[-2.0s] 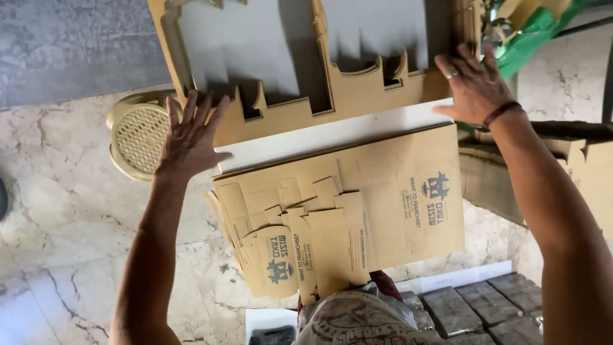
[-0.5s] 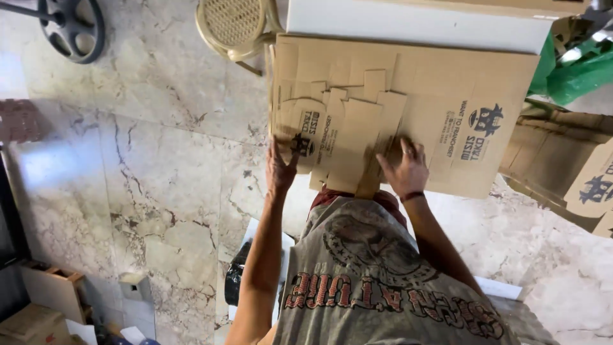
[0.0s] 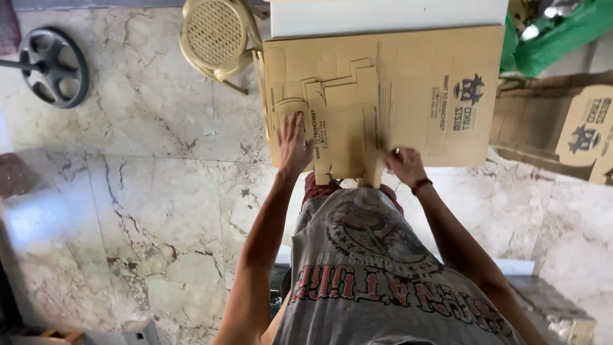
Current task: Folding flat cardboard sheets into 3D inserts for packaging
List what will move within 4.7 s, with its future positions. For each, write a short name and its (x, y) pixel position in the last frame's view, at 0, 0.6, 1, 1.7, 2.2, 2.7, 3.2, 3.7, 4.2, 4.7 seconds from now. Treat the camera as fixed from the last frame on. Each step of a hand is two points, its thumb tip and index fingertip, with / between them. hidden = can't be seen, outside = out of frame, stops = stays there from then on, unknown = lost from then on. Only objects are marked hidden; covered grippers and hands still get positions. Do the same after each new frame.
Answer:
bunch of printed cardboard box blanks: (333, 127) (345, 143) (346, 128) (532, 152) outside outside outside stops
left hand: (313, 139)/(302, 110) (333, 118)/(336, 106) (304, 99)/(309, 80) (524, 120)/(531, 104) outside (600, 64)/outside (443, 82)/(450, 55) (271, 65)/(264, 47) (284, 55)/(284, 43) (280, 55)/(286, 45)
right hand: (376, 151)/(387, 169) (340, 175)/(344, 182) (374, 155)/(380, 148) (520, 187)/(519, 187) outside (572, 165)/(583, 170) (554, 172)/(569, 169) (480, 154)/(492, 153) (481, 156)/(495, 152) (481, 160)/(493, 156)

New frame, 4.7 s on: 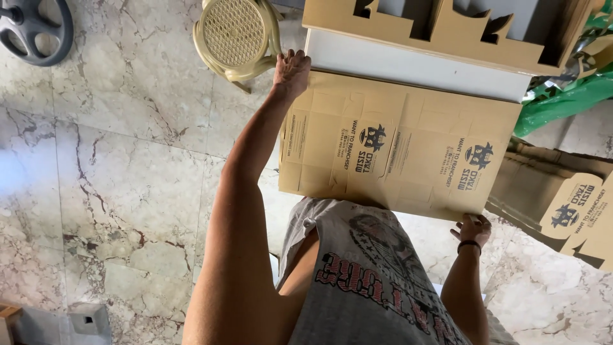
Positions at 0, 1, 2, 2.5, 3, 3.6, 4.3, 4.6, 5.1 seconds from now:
bunch of large die-cut cardboard sheets: (397, 146) (393, 147) (396, 147) (377, 146) (392, 148) (392, 160) (373, 156) (379, 161) (388, 159)
left hand: (298, 75)/(306, 65) (274, 134)/(299, 132) (281, 159)/(309, 158) (292, 182)/(302, 179) (314, 176)/(310, 167) (317, 204)/(313, 196) (468, 205)/(457, 156) (464, 207)/(460, 158) (441, 189)/(473, 176)
right hand: (465, 215)/(475, 213) (339, 102)/(355, 95) (361, 71)/(356, 66) (380, 218)/(378, 228) (479, 218)/(461, 206) (468, 229)/(465, 224) (463, 216)/(462, 223) (466, 223)/(482, 240) (502, 151)/(488, 147)

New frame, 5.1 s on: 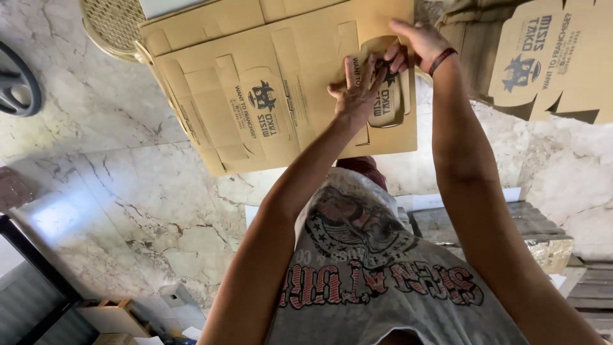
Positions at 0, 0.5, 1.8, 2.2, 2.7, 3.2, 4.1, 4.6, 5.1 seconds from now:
bunch of large die-cut cardboard sheets: (292, 86) (288, 89) (294, 107) (296, 108) (306, 108) (306, 102) (311, 107) (309, 104) (308, 117)
left hand: (355, 98)/(387, 68) (360, 102)/(382, 72) (310, 122)/(353, 113) (306, 117)/(350, 112) (319, 114)/(360, 105) (367, 133)/(379, 81) (346, 116)/(383, 90) (283, 84)/(281, 57) (217, 85)/(215, 63)
right hand: (389, 24)/(391, 25) (364, 33)/(367, 58) (309, 160)/(303, 168) (319, 157)/(319, 149) (357, 147)/(350, 143) (350, 137)/(349, 160) (358, 145)/(354, 168) (338, 169)/(326, 160) (240, 179)/(247, 179)

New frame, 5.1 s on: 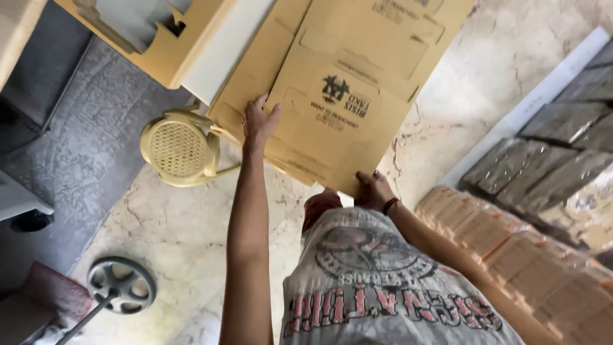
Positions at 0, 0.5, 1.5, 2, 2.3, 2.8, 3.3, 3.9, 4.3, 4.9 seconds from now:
bunch of large die-cut cardboard sheets: (369, 62) (339, 93) (343, 93) (341, 90) (346, 90) (350, 84) (365, 68) (389, 88) (424, 48) (324, 63)
left hand: (280, 105)/(267, 94) (339, 171)/(328, 127) (364, 135)/(346, 95) (354, 135)/(350, 89) (362, 134)/(354, 92) (345, 128)/(355, 90) (326, 35)/(304, 6) (384, 31)/(384, 16) (366, 7)/outside (343, 137)/(354, 132)
right hand: (351, 170)/(356, 171) (336, 187)/(343, 196) (376, 144)/(371, 143) (366, 145)/(374, 160) (375, 138)/(370, 144) (378, 137)/(374, 147) (373, 145)/(367, 150) (385, 176)/(387, 181) (468, 165)/(456, 147) outside

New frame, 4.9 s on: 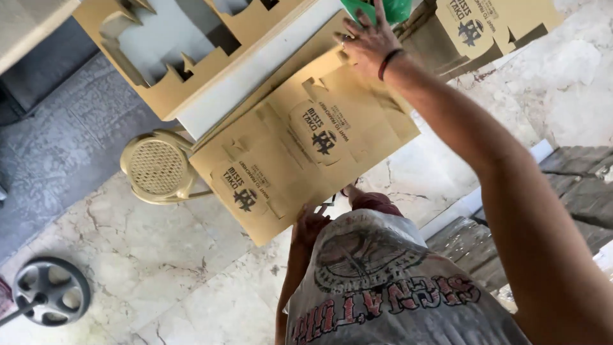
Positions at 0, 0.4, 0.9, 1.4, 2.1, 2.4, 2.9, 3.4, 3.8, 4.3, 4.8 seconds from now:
bunch of large die-cut cardboard sheets: (302, 144) (301, 132) (302, 132) (303, 140) (316, 146) (316, 145) (309, 145) (313, 140) (314, 148) (312, 145) (313, 140)
left hand: (307, 204)/(318, 201) (339, 197)/(339, 197) (395, 115)/(360, 87) (392, 121)/(360, 88) (350, 148)/(372, 117) (342, 143)/(372, 119) (325, 138)/(358, 125) (327, 138)/(362, 124) (318, 143)/(345, 124) (326, 157)/(342, 130) (405, 143)/(406, 123)
right hand: (354, 64)/(343, 42) (406, 125)/(412, 130) (405, 127)/(419, 131) (408, 132)/(418, 137) (371, 157)/(367, 161) (366, 153)/(372, 165) (364, 152)/(368, 160) (360, 152)/(359, 155) (349, 179)/(346, 181) (380, 154)/(381, 154) (422, 111)/(415, 119)

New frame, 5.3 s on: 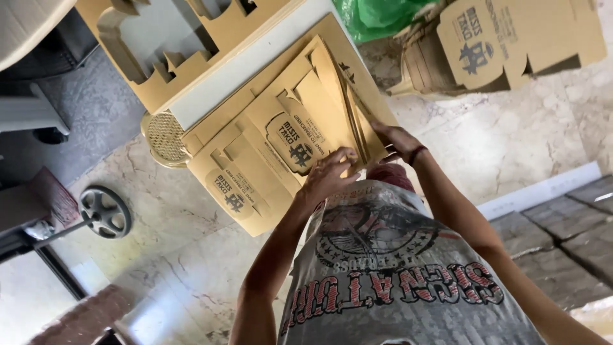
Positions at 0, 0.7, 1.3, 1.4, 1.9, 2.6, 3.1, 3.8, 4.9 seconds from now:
bunch of large die-cut cardboard sheets: (283, 149) (274, 145) (272, 149) (269, 149) (259, 154) (261, 144) (272, 144) stops
bunch of printed cardboard box blanks: (321, 120) (308, 118) (301, 128) (296, 131) (311, 127) (369, 106) (483, 101) outside outside
left hand: (360, 173)/(352, 166) (354, 168)/(341, 164) (343, 178)/(325, 172) (341, 176)/(326, 170) (348, 172)/(342, 164) (369, 157)/(359, 150) (411, 135)/(393, 118) (460, 36)/(442, 7) (449, 64)/(439, 41)
right hand: (371, 122)/(375, 131) (362, 120)/(362, 121) (367, 130)/(372, 131) (360, 137)/(369, 136) (364, 148)/(368, 135) (412, 125)/(421, 120) (533, 114)/(530, 137) (606, 36)/outside (594, 53)/outside

